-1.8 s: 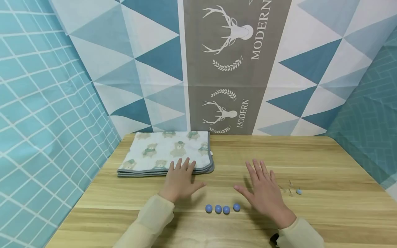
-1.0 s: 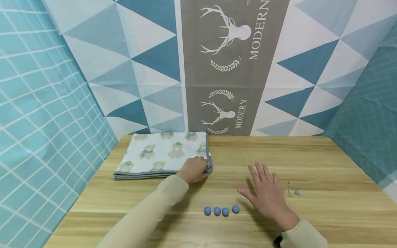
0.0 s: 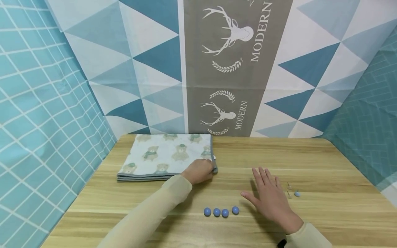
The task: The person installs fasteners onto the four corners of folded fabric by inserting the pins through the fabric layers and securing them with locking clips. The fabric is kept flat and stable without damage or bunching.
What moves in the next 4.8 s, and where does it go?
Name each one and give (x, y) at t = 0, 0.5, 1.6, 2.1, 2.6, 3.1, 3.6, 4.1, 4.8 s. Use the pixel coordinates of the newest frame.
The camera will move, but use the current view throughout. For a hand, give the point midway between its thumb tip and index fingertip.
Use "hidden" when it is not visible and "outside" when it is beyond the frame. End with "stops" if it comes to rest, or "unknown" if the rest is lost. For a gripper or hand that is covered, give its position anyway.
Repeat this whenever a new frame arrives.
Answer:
folded bear-print fabric: (169, 156) (183, 160) (196, 164) (195, 163) (197, 164) (208, 166) (214, 167) stops
left hand: (208, 173) (222, 179) (227, 177) (163, 160) (164, 165) (177, 168) (182, 170) (179, 169) (201, 190)
right hand: (245, 181) (256, 174) (262, 177) (259, 176) unknown

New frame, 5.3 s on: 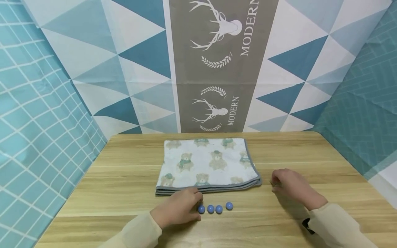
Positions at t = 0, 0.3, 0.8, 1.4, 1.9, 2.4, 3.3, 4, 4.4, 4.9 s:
round blue locking clip: (202, 209) (202, 209) (200, 204) (195, 200) (192, 197) (196, 194) (196, 190) (195, 190) (195, 189) (203, 187)
small fastener pin: hidden hidden hidden hidden hidden (268, 185) hidden (254, 173) (255, 171) (257, 169)
left hand: (198, 214) (198, 214) (195, 208) (194, 201) (193, 201) (198, 198) (197, 194) (196, 194) (197, 193) (205, 191)
right hand: (272, 190) (273, 189) (274, 190) (269, 189) (268, 189) (268, 187) (261, 182) (255, 178) (255, 177) (254, 168)

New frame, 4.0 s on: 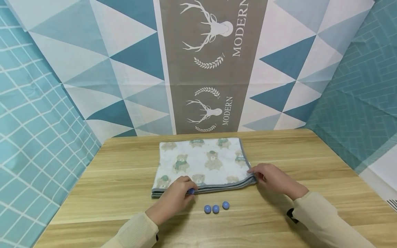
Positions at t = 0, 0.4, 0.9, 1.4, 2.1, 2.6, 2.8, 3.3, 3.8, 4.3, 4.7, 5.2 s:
round blue locking clip: (192, 191) (191, 190) (199, 188) (198, 189) (198, 188) (213, 174) (221, 165) (229, 162) (228, 162) (228, 163) (232, 165) (230, 162)
small fastener pin: (249, 172) (250, 170) (252, 168) hidden hidden (244, 162) (240, 159) (237, 158) hidden hidden hidden hidden
left hand: (192, 195) (193, 194) (201, 191) (200, 191) (200, 192) (215, 178) (223, 169) (231, 166) (229, 166) (229, 166) (232, 168) (229, 163)
right hand: (250, 177) (250, 175) (249, 167) (255, 173) (250, 175) (242, 165) (238, 161) (234, 159) (241, 157) (237, 158) (234, 159) (237, 163)

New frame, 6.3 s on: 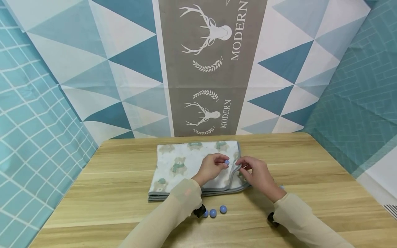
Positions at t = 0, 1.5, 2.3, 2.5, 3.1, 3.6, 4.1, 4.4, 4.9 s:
left hand: (226, 163) (225, 163) (227, 164) (228, 165) (228, 164) (234, 169) (228, 161) (208, 147) (196, 155)
right hand: (235, 168) (232, 168) (233, 168) (232, 168) (233, 169) (234, 168) (241, 166) (248, 169) (249, 170)

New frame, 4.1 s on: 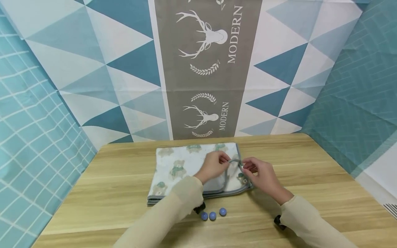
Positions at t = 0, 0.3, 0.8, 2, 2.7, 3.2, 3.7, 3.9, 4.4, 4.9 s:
left hand: (226, 163) (207, 149) (195, 158) (204, 224) (201, 219) stops
right hand: (240, 168) (247, 171) (248, 172) (256, 174) (265, 186) (269, 198) (260, 189) (255, 188) (249, 185) (246, 182)

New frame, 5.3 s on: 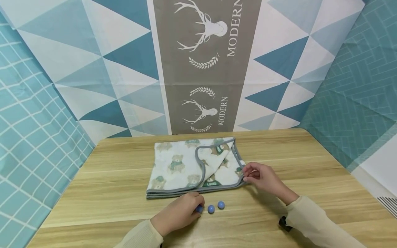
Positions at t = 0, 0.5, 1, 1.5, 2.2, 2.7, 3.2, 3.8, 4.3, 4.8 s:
round blue locking clip: (200, 209) (199, 209) (199, 208) (199, 209) (199, 210) (200, 209) (209, 183) (216, 170) (217, 165) (219, 161)
left hand: (198, 214) (198, 213) (198, 213) (198, 213) (198, 215) (198, 211) (208, 186) (216, 173) (217, 168) (218, 164)
right hand: (241, 177) (243, 183) (242, 185) (243, 185) (242, 187) (239, 183) (236, 176) (234, 168) stops

